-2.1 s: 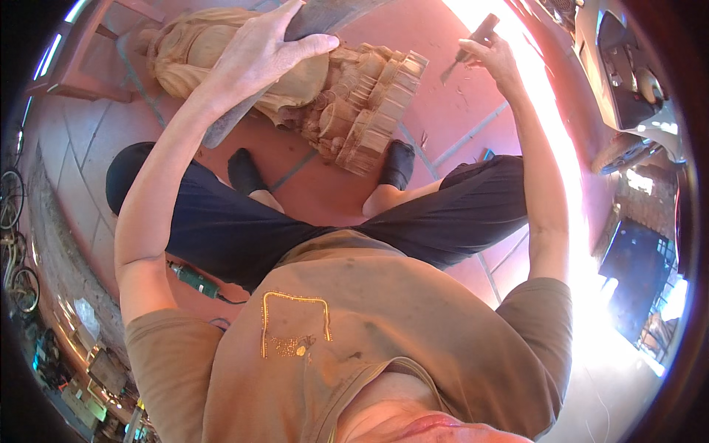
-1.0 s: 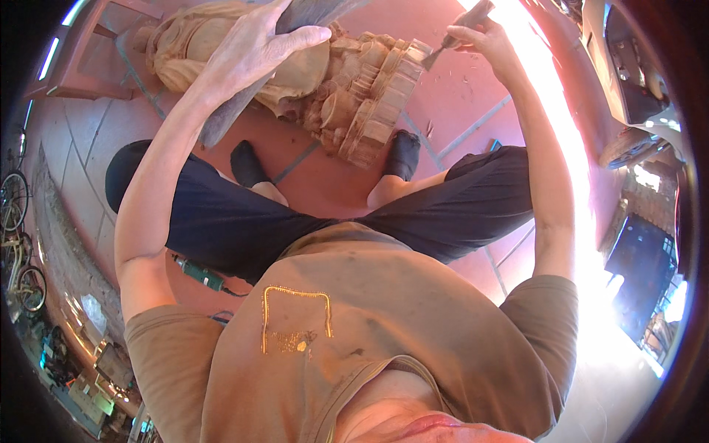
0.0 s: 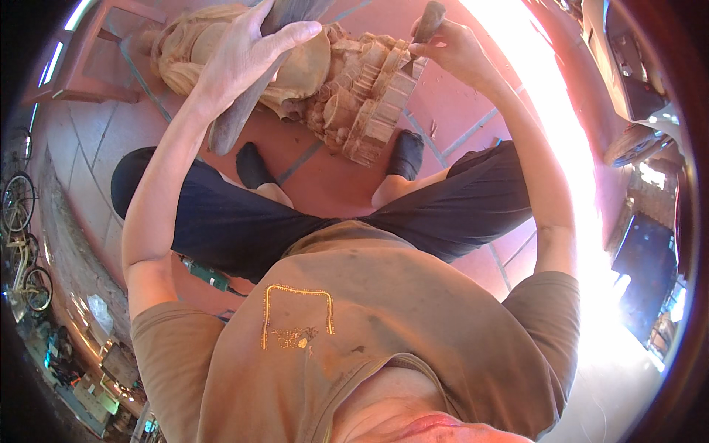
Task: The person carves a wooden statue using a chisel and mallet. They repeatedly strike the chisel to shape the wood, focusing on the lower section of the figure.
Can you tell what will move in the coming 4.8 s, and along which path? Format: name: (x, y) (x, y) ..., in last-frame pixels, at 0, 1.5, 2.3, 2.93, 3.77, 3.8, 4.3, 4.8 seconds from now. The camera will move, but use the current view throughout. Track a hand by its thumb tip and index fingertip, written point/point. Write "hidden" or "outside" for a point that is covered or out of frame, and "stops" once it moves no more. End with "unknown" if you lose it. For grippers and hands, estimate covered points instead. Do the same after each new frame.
long wooden mallet: (290, 14) (310, 43) (323, 12) (343, 9) outside outside outside outside
wooden-handled chisel: (422, 35) (412, 32) (412, 30) (419, 31) (417, 36) (417, 35) (407, 31) (407, 32)
left hand: (319, 27)/(303, 7) (336, 72)/(309, 48) (346, 42)/outside (361, 36)/outside (385, 23)/outside (388, 21)/outside (388, 19)/outside (370, 29)/outside
right hand: (414, 47)/(415, 36) (407, 39)/(412, 32) (404, 44)/(403, 35) (406, 38)/(421, 39) (402, 40)/(420, 43) (402, 40)/(419, 43) (400, 42)/(414, 39) (401, 46)/(401, 35)

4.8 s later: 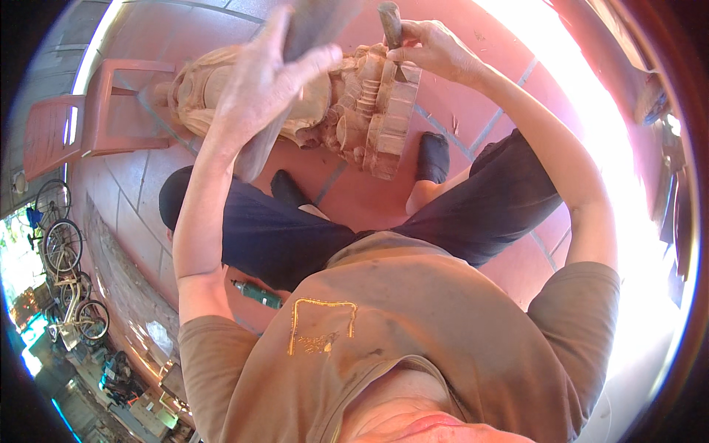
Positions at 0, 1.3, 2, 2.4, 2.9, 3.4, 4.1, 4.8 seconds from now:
long wooden mallet: (307, 30) (310, 7) (333, 29) (325, 13) (304, 0) (351, 33) (334, 20) (327, 13)
wooden-handled chisel: (393, 38) (406, 35) (403, 39) (419, 34) (420, 36) (415, 38) (421, 39) (416, 36)
left hand: (337, 57)/(315, 26) (342, 30)/(327, 7) (356, 56)/(333, 39) (355, 36)/(341, 13) (355, 11)/outside (365, 63)/(342, 36) (362, 49)/(338, 22) (371, 42)/(344, 5)
right hand: (391, 54)/(389, 42) (396, 47)/(397, 40) (395, 51)/(397, 43) (409, 43)/(410, 40) (411, 43)/(409, 39) (404, 52)/(404, 44) stops

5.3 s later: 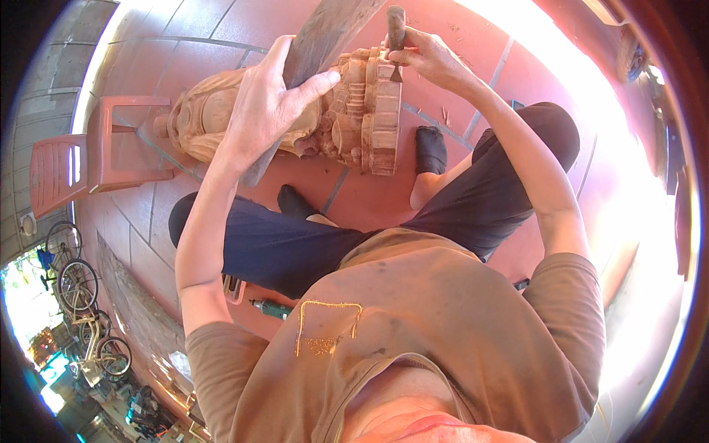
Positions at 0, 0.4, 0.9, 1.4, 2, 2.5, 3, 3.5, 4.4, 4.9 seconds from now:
long wooden mallet: (310, 53) (312, 77) (351, 100) (308, 104) (340, 104) (331, 106) (312, 102) (330, 102) (321, 99) (324, 104)
wooden-handled chisel: (395, 41) (378, 57) (382, 54) (385, 51) (376, 58) (380, 43) (374, 53) (370, 58) (381, 50) (377, 64)
left hand: (335, 75)/(307, 50) (341, 114)/(308, 93) (362, 128)/(334, 104) (337, 140)/(321, 133) (359, 139)/(334, 127) (356, 137)/(332, 130) (345, 139)/(321, 129) (355, 142)/(325, 127) stops
right hand: (390, 53)/(387, 44) (380, 73)/(385, 61) (385, 76)/(388, 60) (383, 66)/(384, 51) (375, 74)/(377, 58) (383, 60)/(384, 47) (374, 70)/(380, 56) (371, 75)/(376, 60) (381, 66)/(386, 52) (378, 80)/(376, 62)

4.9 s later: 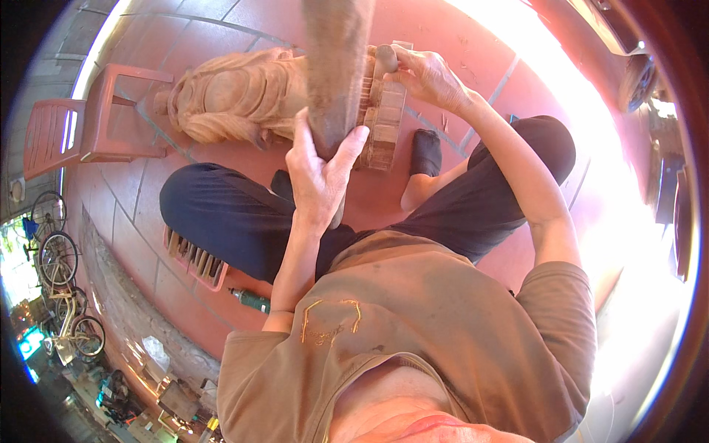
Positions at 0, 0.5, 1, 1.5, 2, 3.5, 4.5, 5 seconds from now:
long wooden mallet: (335, 89) (327, 94) (332, 87) (360, 91) (346, 94) (359, 95) (331, 85) (325, 43)
wooden-handled chisel: (388, 61) (413, 40) (403, 51) (402, 57) (409, 47) (407, 53) (414, 48) (405, 45)
left hand: (361, 129)/(332, 111) (351, 124)/(331, 118) (352, 126)/(335, 118) (372, 136)/(342, 112) (362, 129)/(334, 114) (371, 129)/(344, 116) (352, 124)/(334, 120) (361, 64)/(335, 43)
right hand: (387, 76)/(387, 59) (407, 54)/(407, 41) (398, 70)/(401, 57) (397, 72)/(399, 59) (401, 63)/(406, 52) (400, 65)/(401, 52) (407, 57)/(404, 46) (400, 57)/(400, 46)

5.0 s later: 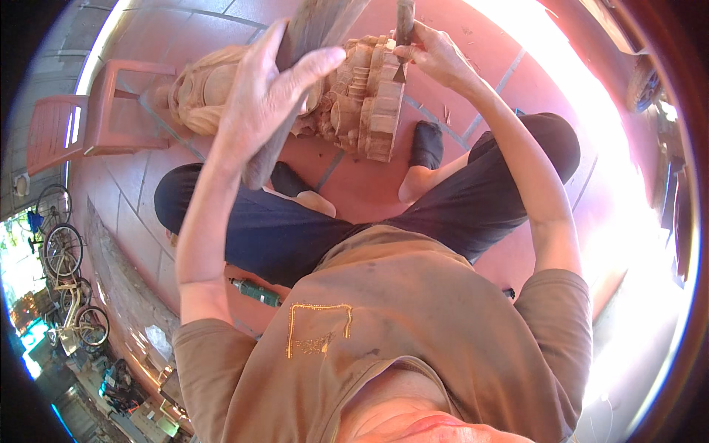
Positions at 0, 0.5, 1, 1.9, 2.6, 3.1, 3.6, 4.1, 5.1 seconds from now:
long wooden mallet: (309, 35) (340, 21) (306, 13) (325, 23) (279, 48) (283, 67) (279, 57) (279, 60) (273, 71)
wooden-handled chisel: (403, 35) (399, 40) (402, 38) (392, 38) (393, 37) (391, 36) (397, 32) (389, 35) (385, 40)
left hand: (344, 55)/(322, 35) (377, 41)/(353, 20) (341, 21)/(329, 16) (355, 45)/(329, 9) (348, 1)/outside (343, 11)/outside (337, 12)/outside (338, 12)/outside (334, 23)/(312, 6)
right hand: (398, 48)/(398, 37) (396, 51)/(400, 41) (395, 48)/(396, 38) (388, 49)/(391, 38) (388, 47)/(390, 39) (385, 47)/(387, 38) (396, 37)/(395, 29) (387, 41)/(379, 29) (382, 46)/(378, 31)

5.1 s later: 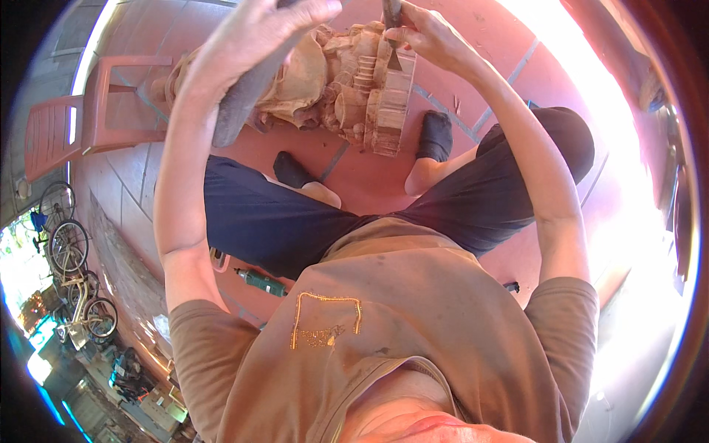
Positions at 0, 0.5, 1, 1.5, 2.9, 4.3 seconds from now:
long wooden mallet: (268, 64) (258, 47) (233, 34) (232, 30) (266, 48) (277, 58)
wooden-handled chisel: (393, 24) (395, 22) (392, 22) (387, 20) (400, 21) (412, 21)
left hand: (336, 10)/outside outside outside outside outside (342, 3)/outside
right hand: (390, 32)/(385, 15) (387, 28)/(385, 14) (389, 31)/(393, 23) (386, 31)/(388, 22) (398, 29)/(397, 13) (411, 27)/(411, 16)

